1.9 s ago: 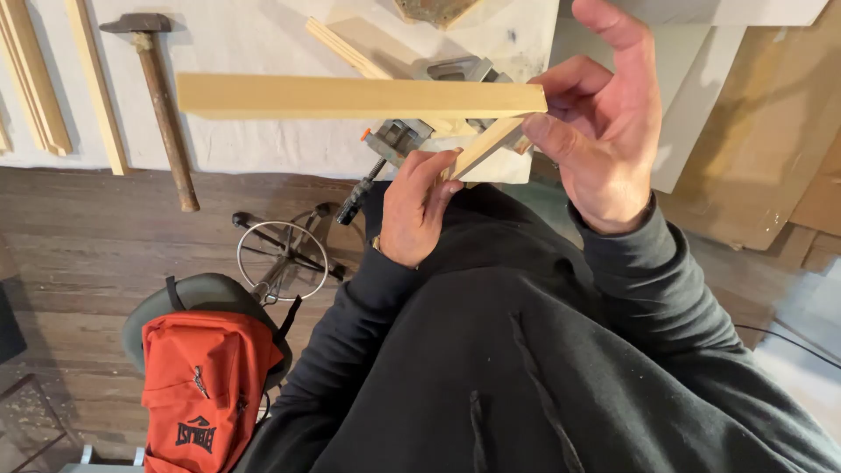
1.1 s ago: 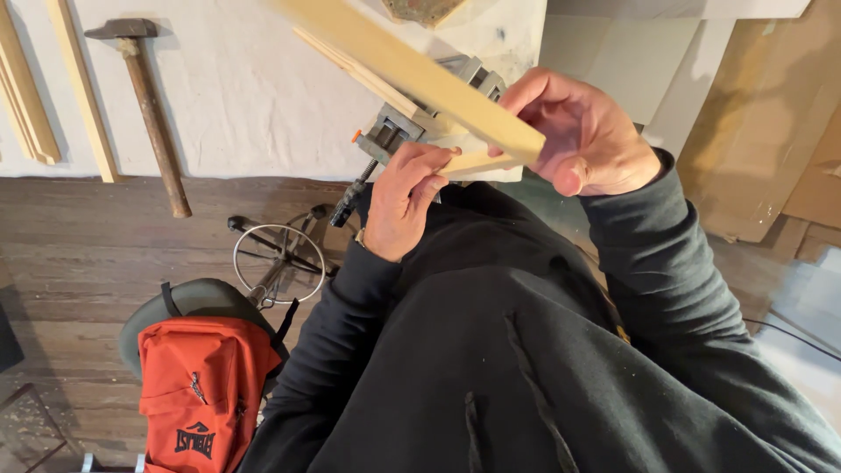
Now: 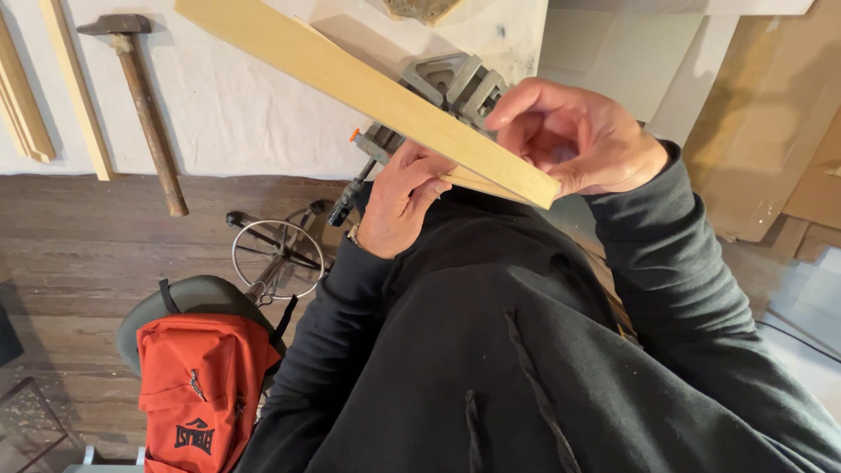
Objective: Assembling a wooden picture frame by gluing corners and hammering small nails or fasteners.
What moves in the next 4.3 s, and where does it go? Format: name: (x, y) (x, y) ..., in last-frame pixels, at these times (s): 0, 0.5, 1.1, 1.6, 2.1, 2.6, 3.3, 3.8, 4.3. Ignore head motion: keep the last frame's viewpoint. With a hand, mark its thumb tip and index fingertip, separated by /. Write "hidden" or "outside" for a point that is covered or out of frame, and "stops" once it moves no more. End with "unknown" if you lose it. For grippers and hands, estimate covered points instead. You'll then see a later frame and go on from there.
L-shaped wooden frame corner: (420, 121) (488, 53) (487, 75) (445, 75) (355, 94) hidden hidden hidden hidden
long wooden strip: hidden hidden hidden hidden hidden outside outside outside (18, 60)
left hand: (445, 184)/(452, 166) (435, 164)/(459, 155) (421, 180)/(450, 175) (389, 171)/(385, 144) (335, 193)/(311, 161) (5, 321)/outside outside (6, 96)/outside (26, 68)/(4, 50)
right hand: (549, 189)/(496, 125) (569, 140)/(585, 109) (696, 35)/(724, 20) (555, 78)/(559, 72) (482, 111)/(490, 122) (320, 186)/(328, 194) (205, 196)/(248, 204) (185, 196)/(218, 217) (252, 219)/(276, 239)

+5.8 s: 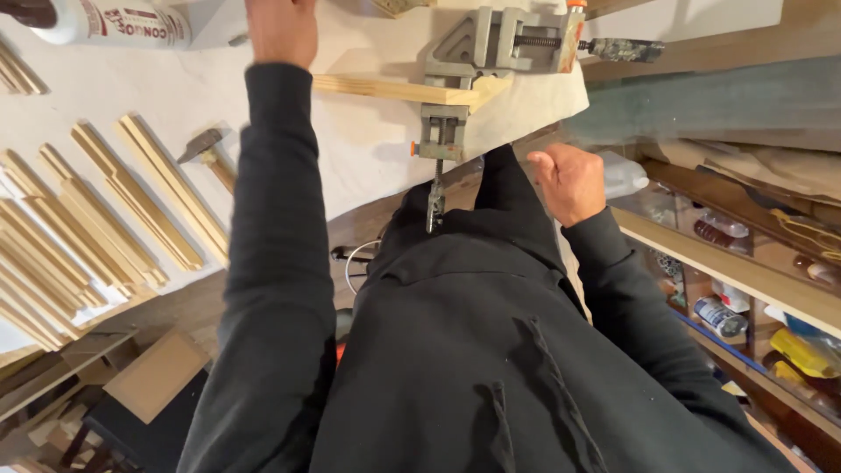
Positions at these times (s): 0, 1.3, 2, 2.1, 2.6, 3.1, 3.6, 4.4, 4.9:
yellow and black utility knife: hidden (470, 183) (558, 140) (534, 140) (526, 119) (516, 139) (539, 118) (527, 145) (482, 128)
right hand: (534, 151)/(543, 163) (490, 172)/(488, 143) (511, 113)/(538, 110) (501, 105)/(525, 103) (498, 90)/(499, 81) (487, 103)/(490, 94) (495, 99)/(504, 91) (501, 128)/(501, 114) (428, 162)/(427, 148)

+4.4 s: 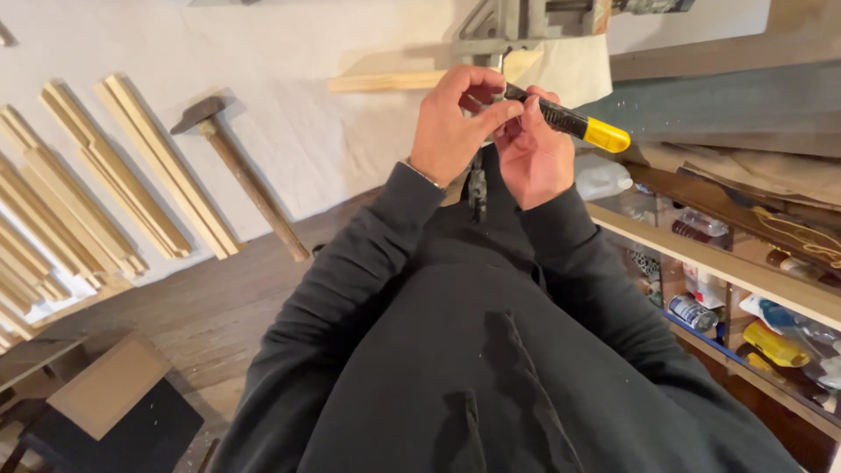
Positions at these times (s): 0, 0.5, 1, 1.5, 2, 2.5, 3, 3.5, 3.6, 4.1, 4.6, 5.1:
yellow and black utility knife: (565, 120) (534, 90) (185, 128) (103, 39) outside outside outside outside outside outside outside hidden
gray metal corner clamp: (513, 26) (513, 26) (513, 26) (513, 26) (513, 26) (491, 54) (510, 28) (512, 30) (512, 30) (494, 43) (501, 41) (500, 31)
mitered wooden strip: (401, 81) (401, 81) (401, 81) (401, 81) (417, 94) (462, 90) (484, 80) (474, 87) (474, 87) (467, 87) (483, 84) (486, 74)
left hand: (513, 110)/(493, 84) (275, 108)/(286, 117) (192, 257)/(220, 279) (193, 250)/(220, 273) (345, 130)/(361, 95) (433, 103)/(470, 71) (470, 81)/(492, 45) outside outside (416, 108)/(448, 70) (423, 104)/(460, 68) (425, 102)/(441, 60)
right hand: (533, 105)/(533, 92) (466, 130)/(465, 116) (228, 172)/(246, 159) (217, 170)/(236, 173) (497, 190)/(498, 210) (494, 142)/(482, 154) (512, 140)/(504, 155) (544, 159)/(534, 163) (547, 166)/(538, 171) (507, 175)/(506, 172) (494, 171)/(495, 172) (489, 168)/(490, 167)

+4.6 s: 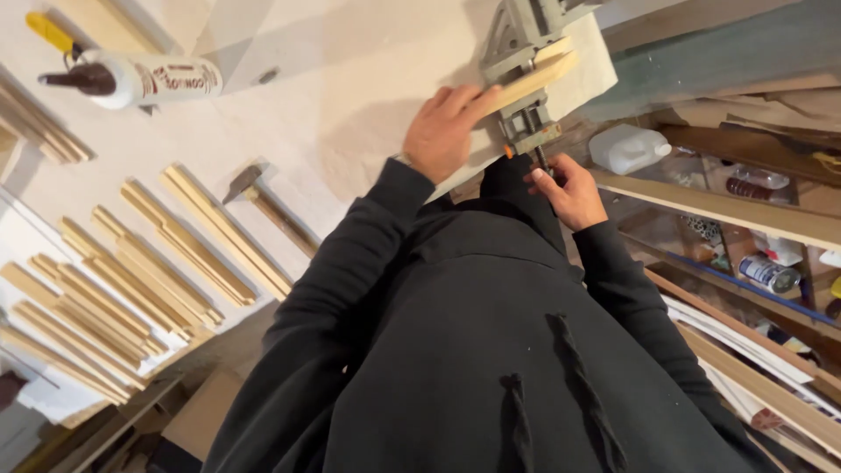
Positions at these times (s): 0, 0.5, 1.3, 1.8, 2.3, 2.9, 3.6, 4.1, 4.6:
pair of long wooden strips: (226, 233) (226, 233) (226, 233) (195, 230) (199, 243) (194, 248) (113, 451) (60, 375) (80, 366)
left hand: (462, 125)/(495, 87) (465, 125)/(477, 85) (169, 298)/(158, 300) (225, 272)/(208, 274) (197, 278)/(157, 287) (233, 284)/(213, 287) outside (74, 404)/(60, 403) (91, 366)/(62, 372)
right hand: (536, 174)/(537, 174) (531, 171)/(530, 169) (499, 128)/(500, 148) (439, 148)/(453, 164) (427, 161)/(443, 173) (428, 174)/(442, 182) (348, 235)/(364, 237) (316, 298)/(328, 295) (305, 307)/(316, 303)

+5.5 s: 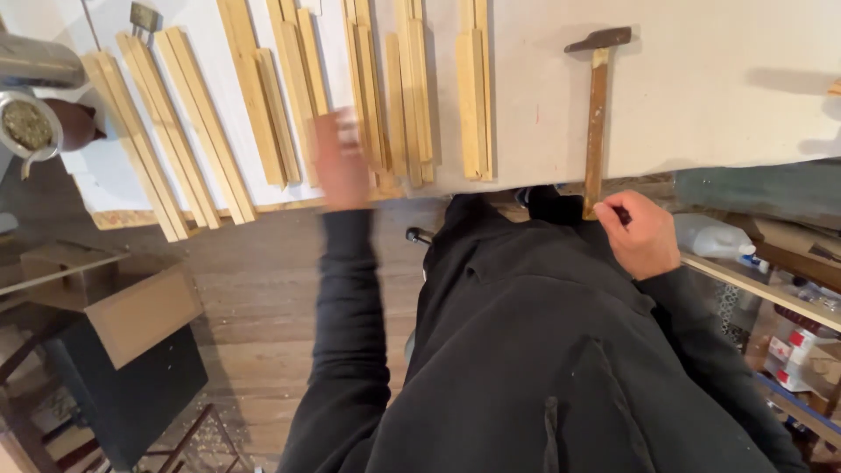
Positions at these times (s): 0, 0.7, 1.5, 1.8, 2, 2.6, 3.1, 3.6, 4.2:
bundle of wooden strips: (474, 89) (472, 66) outside stops
short wooden strip: hidden hidden (702, 58) (705, 79) (706, 102) (724, 105) outside outside (817, 169)
long wooden strip: hidden hidden (831, 83) (831, 83) (831, 83) (825, 83) (819, 42) outside outside
left hand: (356, 138)/(347, 115) (464, 128)/(446, 125) (711, 99)/(692, 90) (699, 114)/(695, 99) (704, 119)/(698, 100) (716, 130)/(709, 123) outside outside (818, 161)/(805, 160)
right hand: (601, 206)/(607, 207) (727, 200)/(732, 199) (837, 218)/(838, 215) (816, 205)/(812, 204) (785, 172)/(788, 167) (769, 129)/(760, 135) (779, 155)/(776, 143) outside (813, 176)/(806, 160)

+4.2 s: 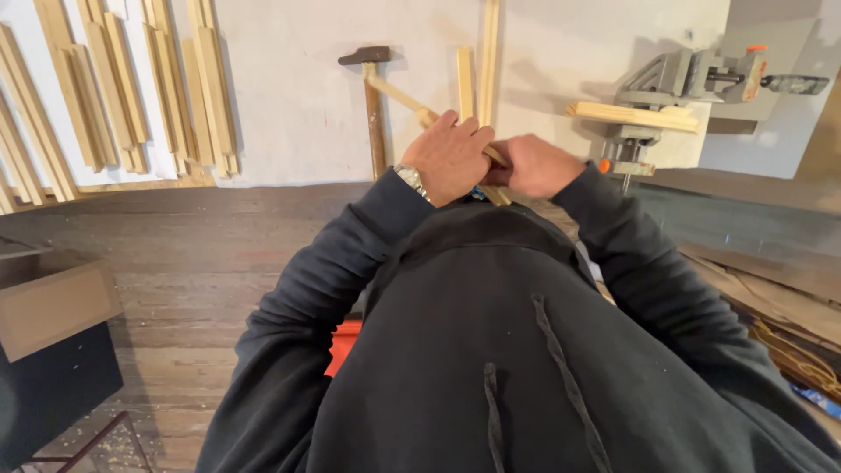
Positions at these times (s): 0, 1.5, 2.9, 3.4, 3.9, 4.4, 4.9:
short wooden strip: (493, 177) (511, 119) (506, 112) (377, 163) (397, 182) (507, 121) (519, 130)
long wooden strip: (427, 118) (476, 133) (480, 125) (363, 186) (369, 207) (460, 149) (477, 147)
left hand: (477, 169)/(473, 168) (482, 154)/(491, 147) (484, 147)/(481, 146) (377, 170)/(378, 171) (387, 196)/(385, 194) (484, 126)/(483, 132) (500, 126)/(496, 135)
right hand: (485, 183)/(490, 169) (503, 122)/(503, 105) (498, 121)/(496, 111) outside/(387, 11) outside outside (658, 16)/outside

